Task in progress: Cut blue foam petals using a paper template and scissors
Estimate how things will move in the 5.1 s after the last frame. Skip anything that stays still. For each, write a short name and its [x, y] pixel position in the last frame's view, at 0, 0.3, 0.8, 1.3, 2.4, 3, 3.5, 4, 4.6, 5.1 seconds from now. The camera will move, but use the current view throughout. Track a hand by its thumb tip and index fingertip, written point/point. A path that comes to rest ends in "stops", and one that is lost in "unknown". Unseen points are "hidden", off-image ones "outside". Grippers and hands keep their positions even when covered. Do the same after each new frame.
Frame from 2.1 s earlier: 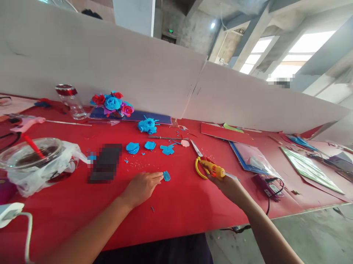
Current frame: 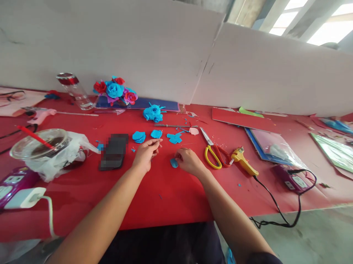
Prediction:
blue foam petal: [174, 163] [174, 162] [179, 146] [177, 144] [176, 147] [177, 147] [177, 148] [175, 148] [176, 148] [173, 144]
thin flower stem stick: [159, 144] [160, 141] [170, 151] [171, 151] [172, 152] hidden hidden hidden hidden hidden
left hand: [161, 143]/[162, 140] [163, 143]/[163, 141] [172, 151]/[170, 145] [175, 153]/[174, 148] [174, 154]/[174, 150] [174, 155]/[174, 150] [175, 155]/[174, 152] [176, 151]/[174, 153] [176, 151]/[174, 154] [168, 149]/[173, 145]
right hand: [179, 160]/[175, 159] [178, 159]/[175, 160] [182, 146]/[183, 144] [182, 143]/[184, 140] [177, 149]/[177, 149] [177, 150]/[177, 151] [178, 146]/[179, 150] [182, 142]/[181, 146] [180, 144]/[179, 145] [183, 140]/[176, 145]

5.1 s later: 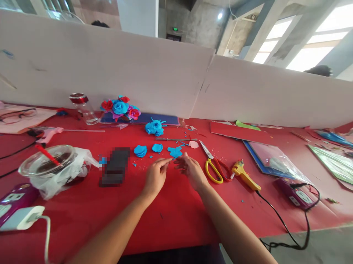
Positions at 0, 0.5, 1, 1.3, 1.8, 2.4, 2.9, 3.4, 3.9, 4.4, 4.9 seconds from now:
left hand: [170, 164]/[174, 160] [173, 167]/[175, 161] [174, 166]/[176, 163] [174, 163]/[173, 164] [177, 165]/[176, 165] [177, 167]/[176, 166] [178, 167]/[178, 165] [176, 167]/[177, 165] [178, 167]/[179, 166] [175, 166]/[176, 166] [174, 165]/[172, 165]
right hand: [184, 155]/[178, 160] [178, 160]/[178, 164] [179, 158]/[177, 164] [180, 159]/[179, 160] [178, 162]/[175, 164] [177, 162]/[175, 164] [178, 163]/[175, 165] [177, 165]/[172, 163] [179, 164]/[174, 167] stops

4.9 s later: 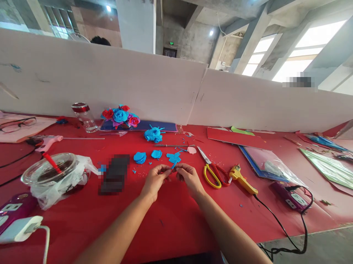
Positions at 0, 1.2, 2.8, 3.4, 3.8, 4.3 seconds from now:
yellow hot glue gun: [240, 179] [240, 179] [238, 176] [251, 166] [208, 174] [200, 173]
blue foam petal: [174, 166] [176, 166] [170, 159] [171, 160] [177, 165] [176, 166]
thin flower stem stick: hidden [173, 173] [166, 169] [167, 168] [172, 171] [172, 172]
right hand: [176, 167]/[174, 168] [175, 167]/[175, 171] [245, 186]/[242, 179] [247, 173]/[249, 171] [201, 181]/[202, 187] [194, 180]/[196, 184]

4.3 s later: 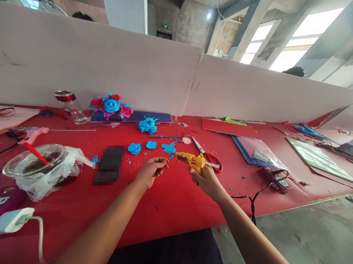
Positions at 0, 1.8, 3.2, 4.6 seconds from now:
yellow hot glue gun: [194, 161] [207, 155] [228, 164] [228, 164]
left hand: [167, 161]/[167, 162] [166, 161]/[166, 162] [171, 158]/[171, 160] [171, 161]/[170, 153]
right hand: [188, 168]/[190, 172] [202, 161]/[206, 163] [174, 155]/[172, 158] [171, 156]/[171, 163]

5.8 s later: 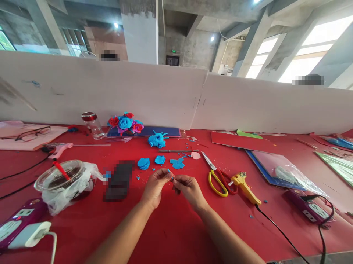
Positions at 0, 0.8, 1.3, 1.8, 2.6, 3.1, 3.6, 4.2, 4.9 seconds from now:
blue foam petal: [169, 172] [169, 172] [169, 171] [168, 171] [165, 171] [165, 171] [164, 172] [170, 168] [148, 157]
thin flower stem stick: [174, 180] [174, 180] [174, 181] [173, 180] [170, 182] [170, 180] [169, 180] [174, 177] [152, 166]
left hand: [173, 174]/[171, 176] [173, 174]/[170, 176] [172, 173]/[170, 175] [171, 172]/[170, 174] [170, 173]/[165, 173] [170, 173]/[166, 174] [167, 169]/[165, 172] [173, 173]/[172, 173] [155, 162]/[155, 163]
right hand: [173, 180]/[172, 186] [173, 182]/[170, 182] [173, 181]/[169, 181] [173, 182]/[171, 184] [174, 183]/[169, 186] [171, 184]/[169, 183] [172, 184]/[168, 183] [174, 180]/[172, 182] [179, 177]/[176, 178]

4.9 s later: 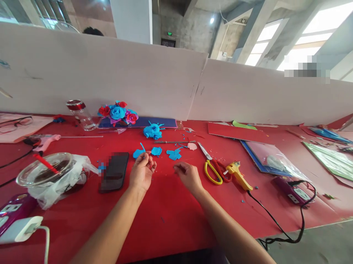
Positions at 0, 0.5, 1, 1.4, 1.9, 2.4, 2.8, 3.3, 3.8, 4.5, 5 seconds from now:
blue foam petal: [143, 147] [141, 147] [153, 150] [148, 149] [147, 149] [145, 151] [142, 150] [156, 151] [159, 152] [156, 152] [166, 152]
thin flower stem stick: [147, 157] [143, 156] [152, 157] [149, 157] [148, 156] [148, 158] hidden hidden hidden hidden [163, 160]
blue foam petal: hidden hidden [158, 144] [160, 145] [157, 151] stops
small blue foam petal: hidden hidden hidden hidden hidden hidden hidden [177, 152] [179, 150] [167, 162] [175, 156]
left hand: [151, 153]/[150, 154] [148, 153]/[148, 155] [156, 156]/[156, 155] [156, 156]/[154, 154] [153, 155]/[155, 152] [153, 156]/[154, 154] [151, 155]/[153, 153] [163, 157]/[164, 157] [165, 161]/[166, 160] [165, 161]/[164, 161] [167, 159]/[169, 157]
right hand: [176, 167]/[172, 169] [157, 155]/[156, 158] [163, 149]/[160, 147] [163, 148]/[162, 145] [160, 155]/[156, 150] [157, 154]/[155, 153] [170, 149]/[166, 148] [182, 152]/[180, 151] [182, 151]/[178, 150] [171, 159]/[169, 162] [175, 157]/[174, 157]

